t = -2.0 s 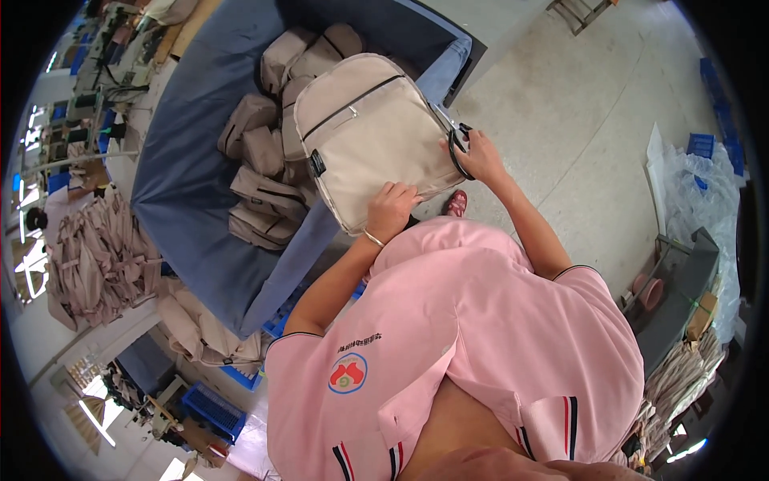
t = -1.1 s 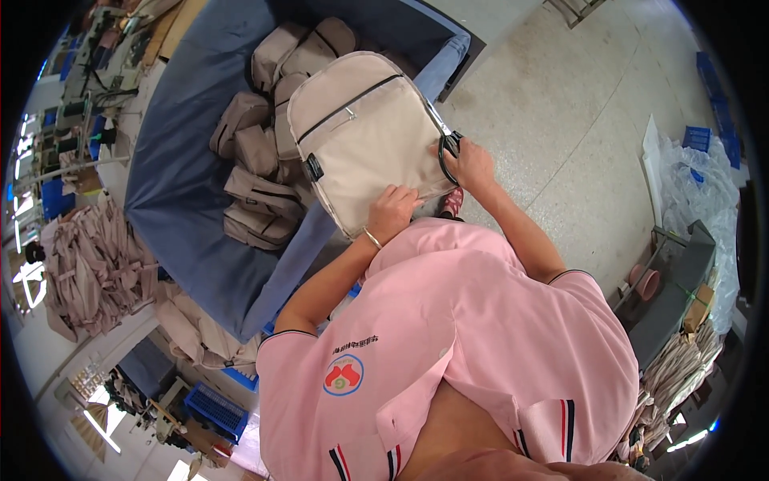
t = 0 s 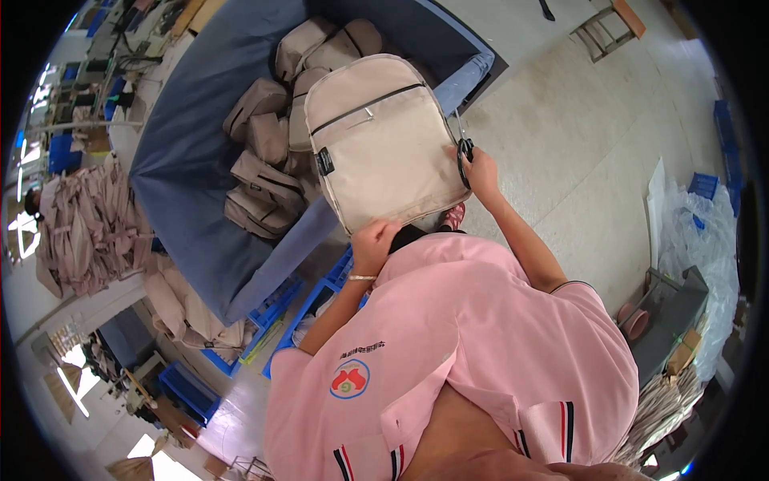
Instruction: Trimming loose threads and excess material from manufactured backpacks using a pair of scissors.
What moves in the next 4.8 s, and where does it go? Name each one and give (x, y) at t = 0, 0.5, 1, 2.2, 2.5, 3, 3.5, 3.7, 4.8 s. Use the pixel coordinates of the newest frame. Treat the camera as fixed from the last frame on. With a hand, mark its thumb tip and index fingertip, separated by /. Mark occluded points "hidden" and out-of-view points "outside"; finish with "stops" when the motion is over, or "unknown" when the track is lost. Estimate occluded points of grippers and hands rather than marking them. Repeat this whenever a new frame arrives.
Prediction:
black-handled scissors: (464, 147) (465, 150) (470, 131) (367, 152) (366, 155) (377, 152) (416, 150) (414, 157) (414, 111)
beige backpack with black zipper: (384, 143) (378, 134) (314, 211) (320, 189) (320, 191) (322, 189) (310, 221) (316, 287) (318, 328)
left hand: (398, 225)/(397, 231) (358, 217)/(360, 216) (223, 232)/(229, 237) (249, 137)/(257, 136) (252, 134)/(259, 133) (256, 132)/(262, 131) (263, 256)/(256, 254) (290, 342)/(287, 340) (279, 318)/(276, 318)
right hand: (454, 151)/(470, 160) (452, 153)/(466, 165) (455, 140)/(469, 134) (366, 170)/(384, 152) (361, 175)/(384, 157) (365, 164)/(388, 157) (405, 155)/(407, 159) (405, 164)/(413, 167) (409, 124)/(422, 117)

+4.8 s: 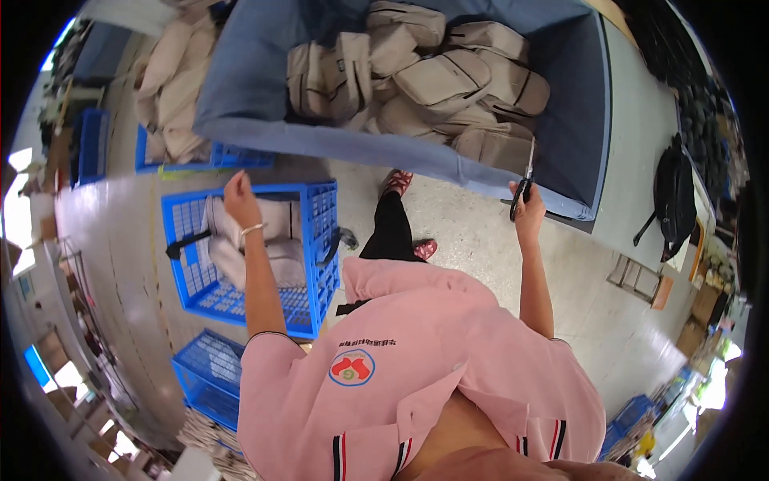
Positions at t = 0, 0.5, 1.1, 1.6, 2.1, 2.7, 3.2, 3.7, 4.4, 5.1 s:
black-handled scissors: (525, 184) (545, 172) (545, 173) (534, 217) (530, 247) (497, 261) (500, 252) (504, 251) (560, 236) (503, 208)
beige backpack with black zipper: (442, 81) (442, 81) (455, 76) (490, 159) (500, 185) (496, 182) (497, 179) (497, 183) (475, 137) (441, 154)
left hand: (245, 179)/(243, 176) (403, 109)/(397, 119) (439, 62)/(437, 72) (473, 240)/(464, 255) (454, 200)/(446, 216) (451, 204)/(441, 218) (449, 204)/(440, 221) (449, 205)/(439, 224) (402, 162)/(408, 141) (448, 74)/(435, 72)
right hand: (512, 185)/(522, 193) (534, 173)/(548, 176) (532, 170)/(544, 178) (517, 211)/(519, 221) (516, 244)/(518, 245) (494, 256)/(491, 268) (496, 247)/(488, 265) (502, 249)/(493, 264) (552, 227)/(555, 232) (494, 211)/(499, 216)

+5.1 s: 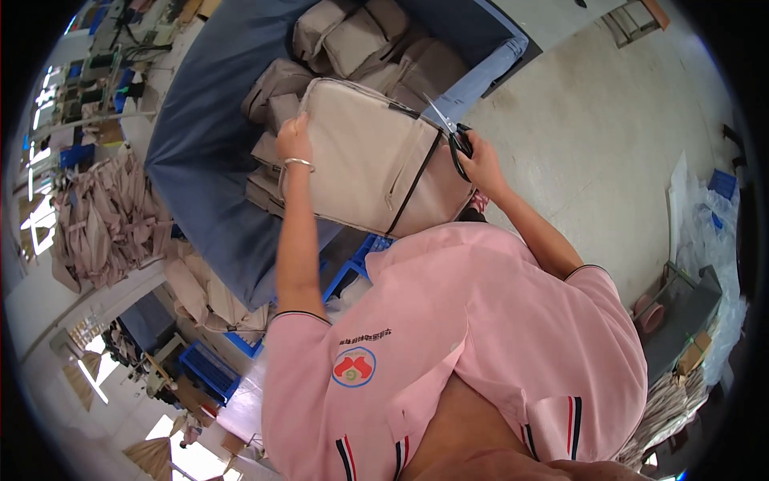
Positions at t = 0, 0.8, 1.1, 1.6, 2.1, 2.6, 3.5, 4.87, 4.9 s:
black-handled scissors: (455, 135) (439, 129) (437, 132) (459, 126) (488, 139) (529, 148) (504, 140) (502, 123) (499, 124)
beige backpack with black zipper: (379, 156) (381, 162) (381, 162) (381, 160) (362, 150) (428, 138) (422, 133) (418, 139) (416, 138)
left hand: (307, 118)/(303, 123) (300, 126)/(304, 127) (300, 125)/(305, 127) (295, 122)/(307, 124) (270, 131)/(279, 132) (454, 186)/(449, 180) (474, 200)/(471, 193) (380, 206)/(377, 204) (377, 204)/(375, 203)
right hand: (451, 147)/(462, 141) (439, 145)/(452, 131) (438, 147)/(456, 137) (444, 136)/(460, 142) (476, 139)/(474, 147) (520, 150)/(520, 156) (492, 147)/(522, 147) (490, 136)/(505, 136) (491, 140)/(504, 140)

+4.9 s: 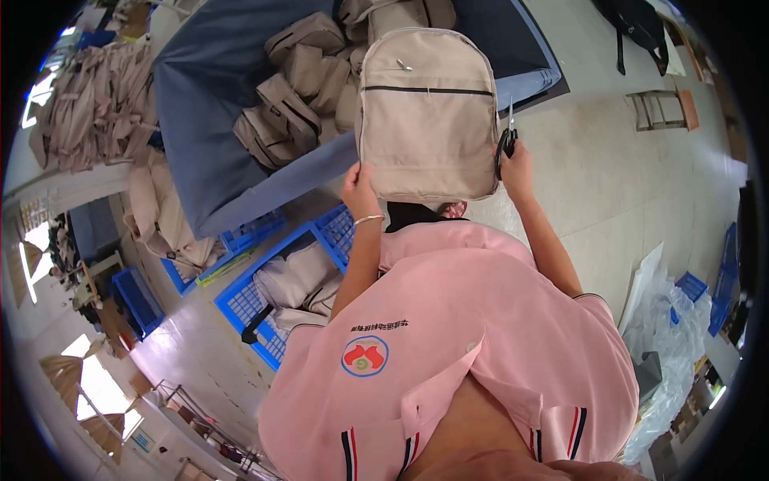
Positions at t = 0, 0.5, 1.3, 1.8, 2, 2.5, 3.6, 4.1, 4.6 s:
black-handled scissors: (508, 136) (554, 123) (441, 112) (436, 111) (428, 110) (426, 112) (427, 113) (421, 105) (423, 104)
beige backpack with black zipper: (428, 117) (356, 141) (360, 137) (361, 135) (361, 132) (359, 133) (358, 132) stops
left hand: (366, 163)/(364, 161) (277, 129)/(278, 119) (354, 63)/(355, 62) stops
right hand: (496, 147)/(507, 152) (531, 121)/(534, 122) (431, 124)/(452, 111) (427, 120)/(449, 114) (420, 122)/(443, 116) (415, 123)/(442, 120) (420, 126)/(443, 120) (413, 117)/(437, 106) (413, 117)/(439, 113)

